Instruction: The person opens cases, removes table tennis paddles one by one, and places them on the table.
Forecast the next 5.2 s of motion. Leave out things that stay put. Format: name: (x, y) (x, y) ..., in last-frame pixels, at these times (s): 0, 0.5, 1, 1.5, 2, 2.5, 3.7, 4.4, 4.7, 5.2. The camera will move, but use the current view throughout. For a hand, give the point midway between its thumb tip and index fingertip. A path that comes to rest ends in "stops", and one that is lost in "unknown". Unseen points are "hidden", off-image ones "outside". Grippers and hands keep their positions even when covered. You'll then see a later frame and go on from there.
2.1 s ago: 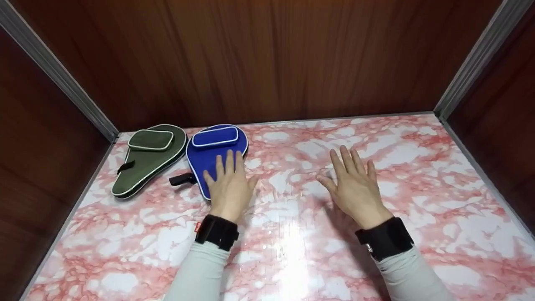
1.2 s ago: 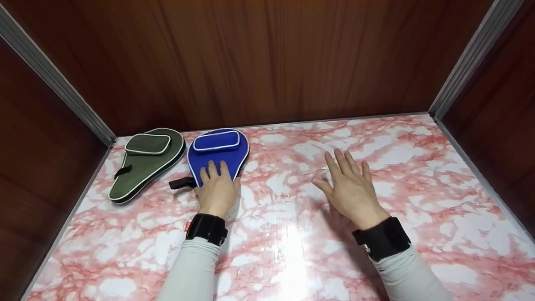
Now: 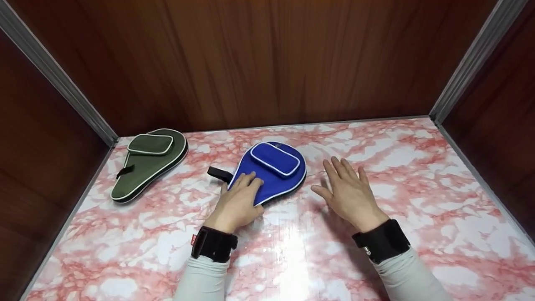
blue paddle case: (264, 176) (274, 185) (278, 194) (281, 194) (283, 194) stops
left hand: (265, 191) (263, 199) (267, 197) (283, 197) (290, 201) unknown

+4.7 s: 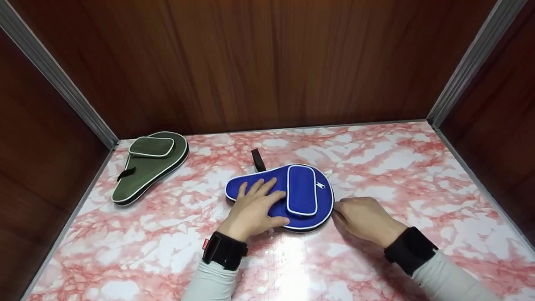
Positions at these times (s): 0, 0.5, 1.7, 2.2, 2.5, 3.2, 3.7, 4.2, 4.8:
left hand: (290, 205) (285, 202) (286, 201) (287, 200) (288, 201) (293, 203) (292, 203) (294, 203) (306, 209)
right hand: (339, 212) (342, 190) (339, 208) (335, 210) (342, 198) (341, 198) (334, 205) (324, 213) (330, 192)

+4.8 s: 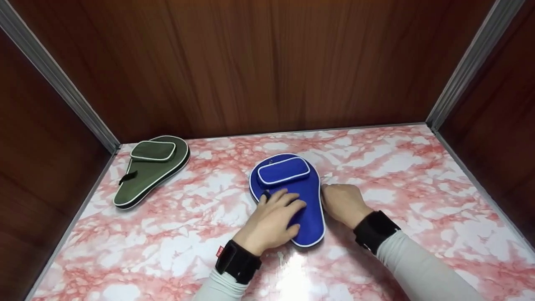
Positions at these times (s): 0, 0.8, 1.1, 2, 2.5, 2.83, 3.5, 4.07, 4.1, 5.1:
left hand: (306, 211) (311, 212) (311, 212) (302, 208) (311, 206) stops
right hand: (330, 195) (333, 209) (333, 214) (334, 221) (338, 212) (340, 211) (343, 228) (337, 238) (337, 238) (314, 241)

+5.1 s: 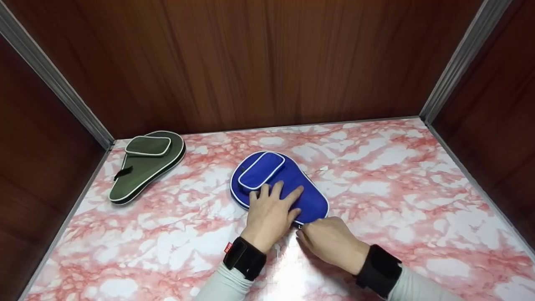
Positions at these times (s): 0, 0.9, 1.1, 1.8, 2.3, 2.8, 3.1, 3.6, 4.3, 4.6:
blue paddle case: (278, 187) (287, 192) (284, 192) (282, 188) (283, 187) (282, 182) (277, 179) (280, 179) (270, 177) (268, 177)
left hand: (306, 195) (302, 196) (310, 198) (294, 187) (293, 189) (287, 188) (270, 181) (267, 182) (236, 186) (234, 190)
right hand: (310, 233) (334, 208) (333, 199) (318, 193) (317, 196) (317, 197) (316, 197) (323, 191) (317, 197) (316, 195)

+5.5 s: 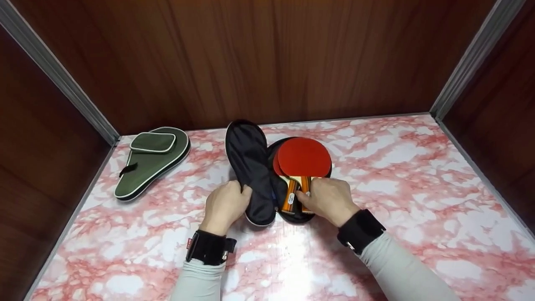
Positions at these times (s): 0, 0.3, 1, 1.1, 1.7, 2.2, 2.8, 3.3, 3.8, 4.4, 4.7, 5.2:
red table tennis paddle: (304, 166) (300, 165) (312, 161) (319, 158) (368, 142) (382, 140) (388, 140) (393, 141) stops
right hand: (312, 195) (317, 191) (332, 185) (339, 182) (382, 164) (397, 163) (404, 165) (409, 167) (409, 168) (395, 157) (353, 165) (305, 192)

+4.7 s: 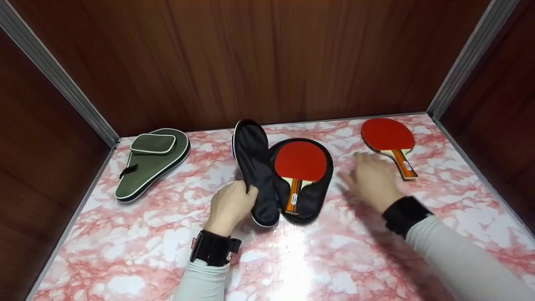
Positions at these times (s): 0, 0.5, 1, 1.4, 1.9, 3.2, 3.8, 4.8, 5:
red table tennis paddle: (299, 169) (299, 169) (300, 168) (297, 167) (297, 168) (306, 160) (327, 144) (390, 132) (393, 135)
right hand: (352, 164) (305, 191) (298, 196) (304, 197) (308, 194) (328, 174) (352, 161) (406, 153) (410, 154)

